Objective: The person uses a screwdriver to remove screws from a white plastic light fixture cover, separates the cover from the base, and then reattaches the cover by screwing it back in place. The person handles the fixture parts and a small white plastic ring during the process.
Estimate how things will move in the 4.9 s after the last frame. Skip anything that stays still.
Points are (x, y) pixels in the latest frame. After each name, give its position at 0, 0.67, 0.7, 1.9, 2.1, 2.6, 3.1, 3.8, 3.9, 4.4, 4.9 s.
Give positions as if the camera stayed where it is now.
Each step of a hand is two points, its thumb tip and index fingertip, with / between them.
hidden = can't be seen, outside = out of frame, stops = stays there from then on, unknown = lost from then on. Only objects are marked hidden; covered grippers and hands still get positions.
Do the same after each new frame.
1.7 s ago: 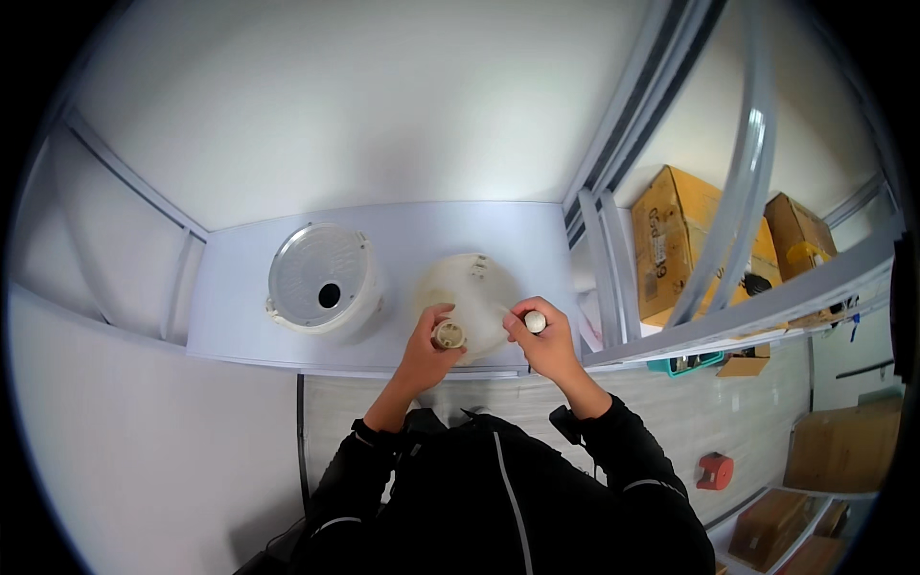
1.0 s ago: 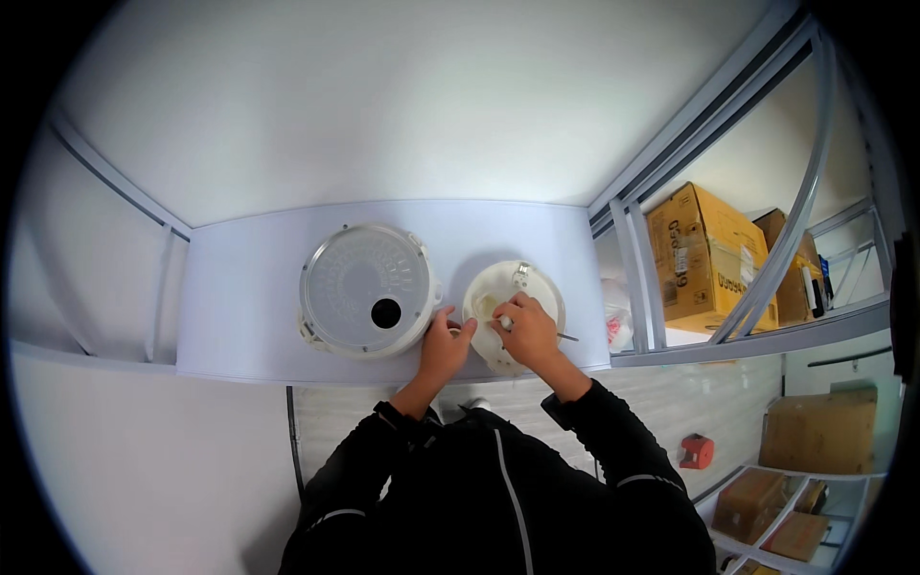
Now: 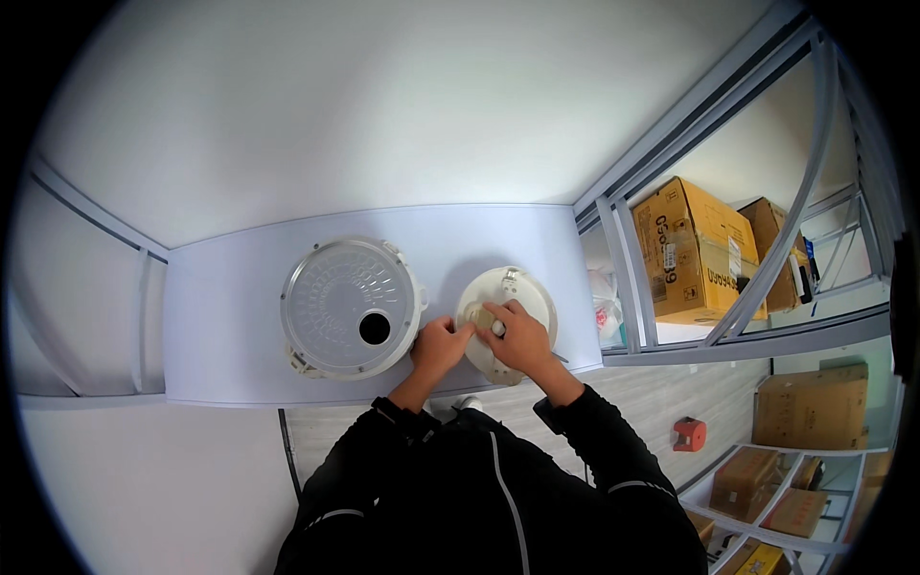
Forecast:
small cream plastic ring cap: hidden hidden hidden hidden hidden (461, 338) (530, 341) (574, 348) (578, 349) (569, 353) (550, 332)
white-handled screwdriver: (506, 332) (509, 340) (510, 341) (494, 348) (496, 341) (537, 340) (564, 355) (608, 360) (605, 361) (603, 369) (578, 353)
left hand: (471, 326)/(458, 334) (466, 316)/(455, 332) (466, 316)/(455, 332) (462, 313)/(455, 334) (464, 316)/(455, 335) (459, 301)/(469, 297) (541, 344)/(536, 302) (563, 368)/(578, 328) (568, 371)/(583, 330) (563, 372)/(566, 334) (495, 334)/(464, 299)
right hand: (481, 332)/(487, 306) (486, 337)/(487, 313) (487, 339)/(488, 315) (474, 350)/(471, 317) (478, 345)/(484, 303) (505, 348)/(513, 312) (529, 365)/(538, 326) (579, 364)/(586, 332) (578, 365)/(582, 330) (571, 373)/(579, 340) (550, 349)/(555, 322)

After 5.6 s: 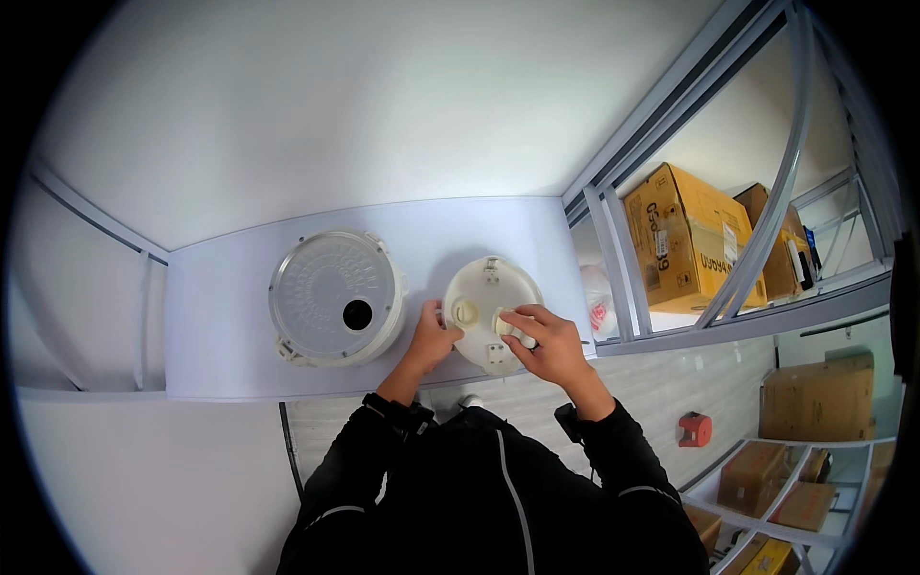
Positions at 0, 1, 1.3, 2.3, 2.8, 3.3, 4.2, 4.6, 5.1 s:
round white plastic cover: (492, 312) (516, 275) (518, 274) (512, 266) stops
left hand: (464, 331)/(445, 302) (502, 343)/(495, 302) (503, 345)/(498, 304) (498, 343)/(493, 299) (502, 343)/(498, 299) (504, 338)/(501, 295) (492, 333)/(480, 289) (492, 336)/(484, 291) (497, 336)/(491, 293)
right hand: (507, 338)/(504, 315) (508, 332)/(511, 308) (508, 333)/(511, 308) (502, 329)/(509, 300) (506, 328)/(512, 297) (510, 324)/(516, 294) (508, 329)/(514, 298) stops

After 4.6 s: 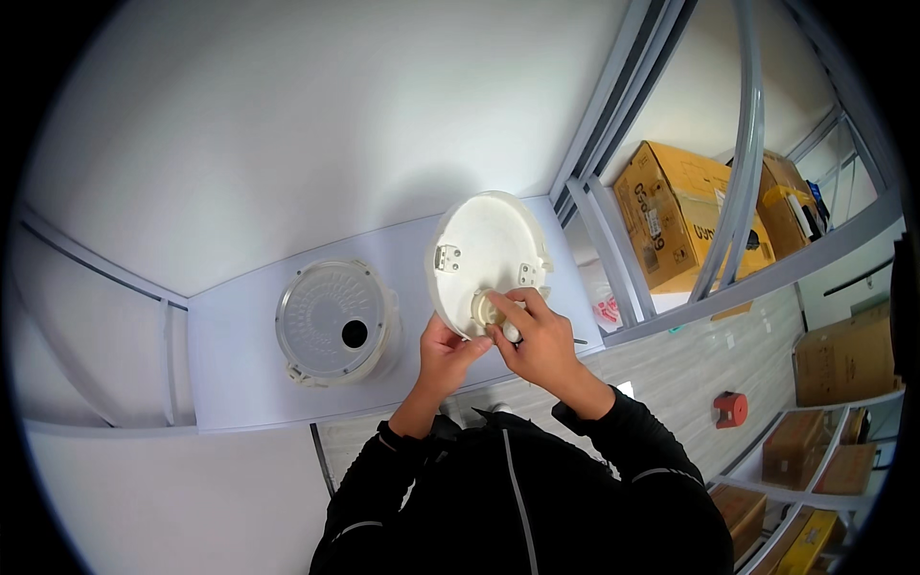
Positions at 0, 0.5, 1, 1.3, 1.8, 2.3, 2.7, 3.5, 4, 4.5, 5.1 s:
round white plastic cover: (487, 263) (492, 265) (499, 260) (470, 262) (492, 294) (518, 296) (502, 307) (382, 309) (343, 302) (352, 304) (350, 308)
small cream plastic ring cap: (489, 309) (488, 309) (491, 304) (461, 298) (451, 322) hidden hidden hidden hidden hidden hidden
white-handled screwdriver: (513, 332) (514, 329) (515, 320) (547, 305) (572, 315) (572, 341) (546, 335) (489, 319) (425, 325) (425, 339) (421, 339)
left hand: (485, 339)/(472, 297) (489, 338)/(478, 298) (490, 334)/(482, 293) (440, 321)/(430, 280) (421, 306)/(456, 289) (477, 330)/(485, 311) (477, 346)/(461, 310) (350, 355)/(318, 324) (292, 318)/(293, 298) (300, 314)/(302, 291) (304, 317)/(302, 294)
right hand: (494, 329)/(492, 296) (495, 328)/(492, 297) (487, 318)/(499, 288) (519, 301)/(529, 282) (543, 317)/(551, 279) (545, 337)/(544, 319) (540, 331)/(521, 319) (456, 324)/(468, 271) (385, 322)/(419, 279) (391, 335)/(424, 295) (389, 336)/(422, 289)

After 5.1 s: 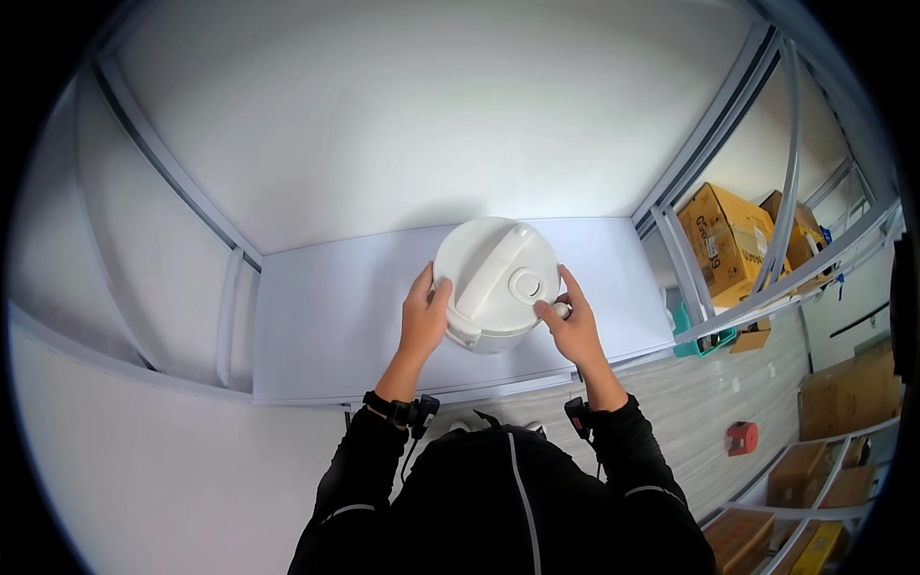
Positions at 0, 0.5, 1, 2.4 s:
round white plastic cover: (496, 277) (494, 279) (473, 281) (461, 285)
white-handled screwdriver: (561, 312) (568, 322) (558, 327) (535, 312)
white round base with metal plate: (489, 338) (492, 339) (469, 342) (458, 347)
left hand: (445, 280)/(434, 262) (444, 286)/(428, 268) (391, 260)/(374, 249) (445, 317)/(396, 285)
right hand: (537, 305)/(560, 271) (559, 276)/(569, 262) (537, 319)/(542, 307) (505, 310)/(525, 272)

